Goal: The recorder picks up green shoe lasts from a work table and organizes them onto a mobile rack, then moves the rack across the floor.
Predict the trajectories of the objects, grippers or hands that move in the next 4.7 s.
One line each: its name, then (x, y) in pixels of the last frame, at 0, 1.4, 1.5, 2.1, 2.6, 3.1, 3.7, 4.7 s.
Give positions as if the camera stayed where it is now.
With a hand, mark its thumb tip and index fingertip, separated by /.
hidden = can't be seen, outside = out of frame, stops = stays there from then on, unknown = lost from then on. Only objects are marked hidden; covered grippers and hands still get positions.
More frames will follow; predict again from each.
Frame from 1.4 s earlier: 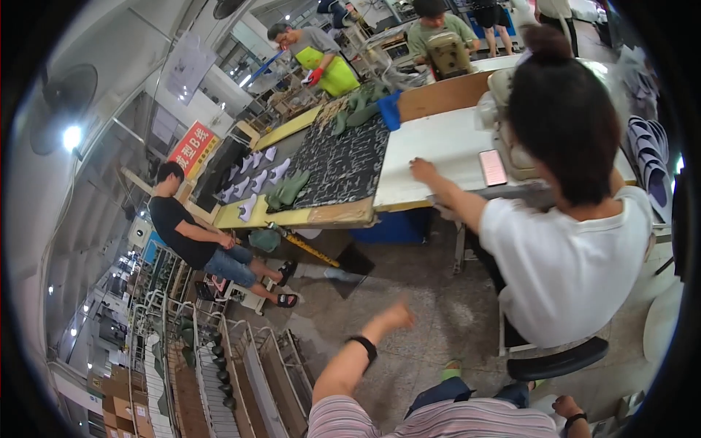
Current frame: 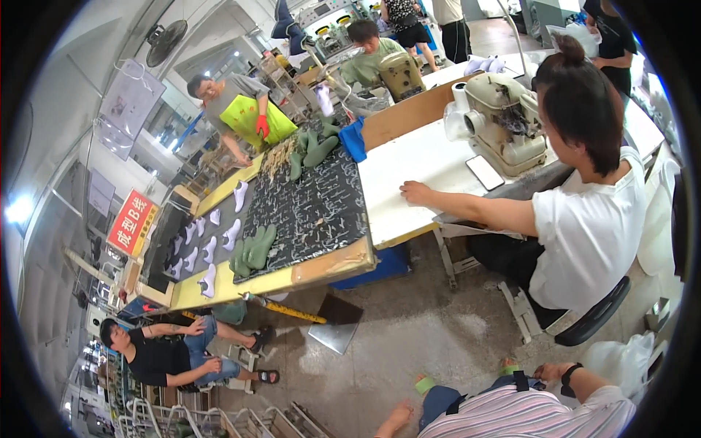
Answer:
left hand: (411, 410)/(412, 402) (332, 380)/(333, 382) (329, 379)/(330, 380) (340, 297)/(342, 294) (342, 289)/(346, 284) (321, 351)/(321, 347) (279, 286)/(277, 281) (280, 252)/(274, 257)
right hand: (534, 377)/(532, 377) (334, 248)/(335, 235) (334, 247)/(335, 234) (344, 229)/(350, 219) (339, 231)/(346, 220) (351, 229)/(355, 217) unknown

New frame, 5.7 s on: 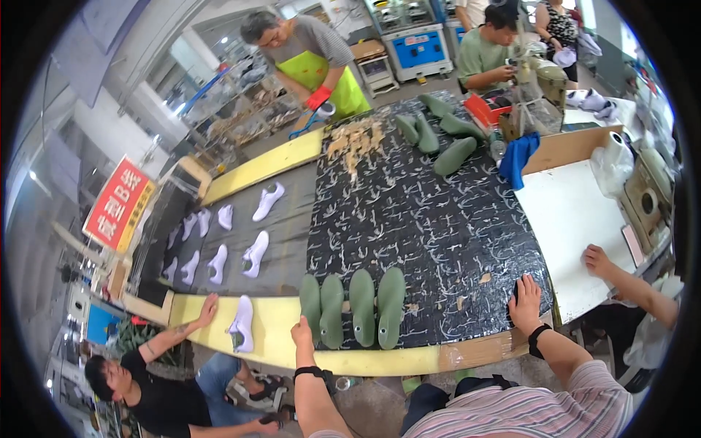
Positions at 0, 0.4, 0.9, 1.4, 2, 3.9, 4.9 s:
bunch of four green shoe lasts: (352, 308) (360, 301) (357, 304) (351, 306) (375, 312) hidden hidden
left hand: (299, 317)/(303, 325) (318, 312)/(317, 312) (315, 302)/(323, 302) (319, 307)/(327, 308) (345, 314)/(354, 315) unknown
right hand: (514, 298)/(520, 280) (427, 299)/(431, 301) (385, 301)/(395, 295) (377, 293)/(372, 300) (395, 301)/(390, 310) unknown

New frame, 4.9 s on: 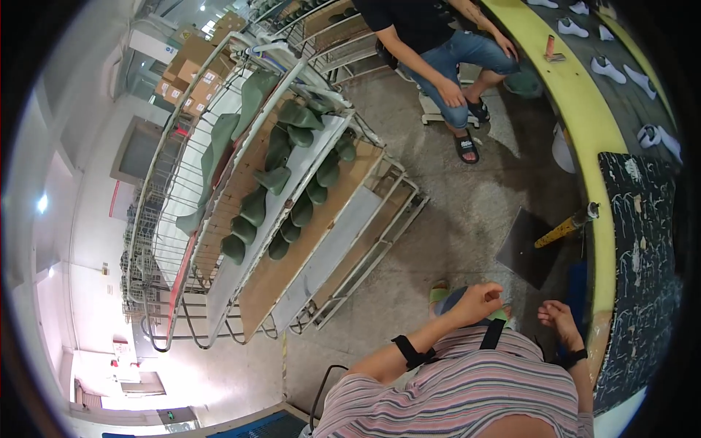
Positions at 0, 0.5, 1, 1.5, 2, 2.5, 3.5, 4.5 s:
green shoe last: hidden hidden hidden hidden hidden hidden (657, 330) (640, 335)
left hand: (502, 302)/(503, 291) (522, 287)/(525, 280) (583, 302)/(586, 297) (650, 288)/(653, 274) (650, 285)/(658, 268) (650, 292)/(658, 271) (664, 256)/(663, 241) unknown
right hand: (550, 305)/(545, 304) (547, 310)/(541, 310) (596, 335)/(596, 330) (640, 362)/(638, 359) unknown

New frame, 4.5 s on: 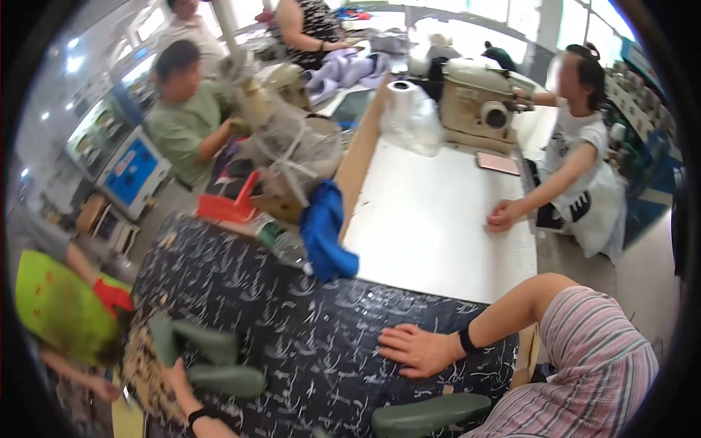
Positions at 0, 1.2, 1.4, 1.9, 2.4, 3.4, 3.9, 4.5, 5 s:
green shoe last: (209, 343) (337, 329) (336, 336) stops
green shoe last: (225, 380) (347, 396) (346, 405) (346, 405) (346, 405) (348, 392) (444, 368) (456, 371) (458, 372)
green shoe last: (164, 338) (296, 350) (292, 361) (214, 378) (170, 381) stops
left hand: (180, 356)/(170, 352) (291, 387)/(275, 365) (292, 396)/(274, 384) (227, 400)/(227, 393) (291, 434)/(281, 430) (354, 436)/outside (352, 434)/outside (357, 433)/outside (365, 432)/outside
right hand: (406, 368)/(387, 347) (407, 349)/(394, 328) (403, 358)/(389, 337) (405, 360)/(393, 340) (401, 354)/(389, 334) (366, 401)/(352, 372) (444, 381)/(431, 350) (457, 369)/(428, 349) (317, 256)/(307, 206)

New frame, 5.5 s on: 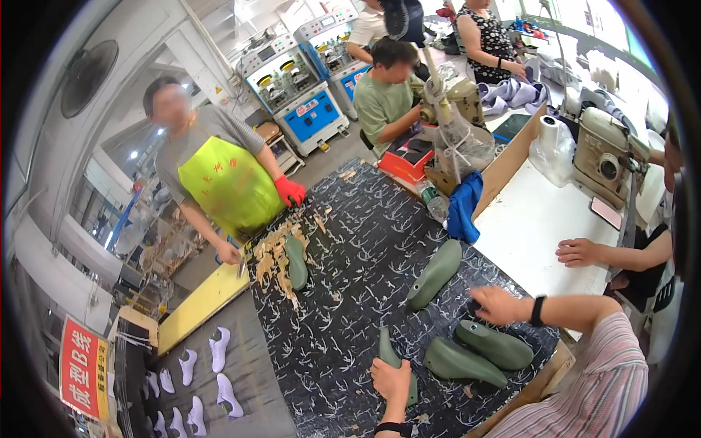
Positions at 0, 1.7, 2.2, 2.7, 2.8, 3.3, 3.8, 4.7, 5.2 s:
green shoe last: (394, 361) (408, 395) (428, 407) (428, 407) (428, 407) (428, 407) (404, 401) (421, 418) (421, 418)
green shoe last: (435, 274) (435, 274) (431, 270) (403, 303) (398, 321) (425, 386) (439, 395) stops
left hand: (403, 361)/(380, 364) (380, 379)/(366, 376) (418, 292)/(402, 282) (404, 318)/(382, 317) (403, 334)/(381, 334) (436, 400)/(411, 403) (390, 399)/(368, 403) (420, 416)/(409, 416) (423, 416)/(411, 418)
right hand: (479, 309)/(472, 290) (514, 327)/(508, 318) (511, 331)/(504, 321) (511, 329)/(505, 320) stops

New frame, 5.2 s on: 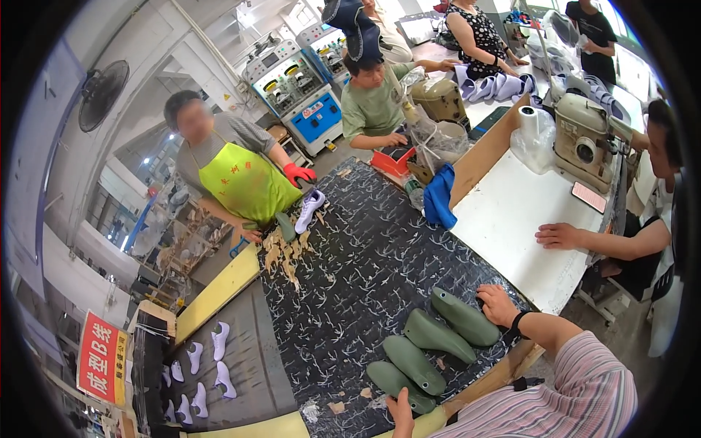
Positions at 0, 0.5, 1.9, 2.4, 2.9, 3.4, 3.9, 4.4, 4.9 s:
green shoe last: (399, 387) (399, 387) (399, 387) (399, 387) (399, 387) (399, 387) (401, 382) (414, 376) (418, 377)
green shoe last: (464, 316) (464, 316) (464, 316) (464, 316) (464, 316) (464, 316) (461, 316) (457, 317) (450, 325)
left hand: (405, 388)/(396, 391) (405, 388)/(396, 390) (397, 390)/(390, 390) (406, 385)/(398, 388) (413, 384)/(405, 388) (409, 384)/(402, 385) (398, 386)/(403, 380) (411, 369)/(412, 363) (413, 372)/(418, 367)
right hand: (488, 305)/(480, 297) (487, 305)/(481, 296) (481, 308)/(476, 298) (488, 300)/(479, 293) (496, 298)/(487, 290) (490, 299)/(482, 292) (464, 295)/(462, 289) (456, 302)/(451, 301) (448, 314)/(443, 313)

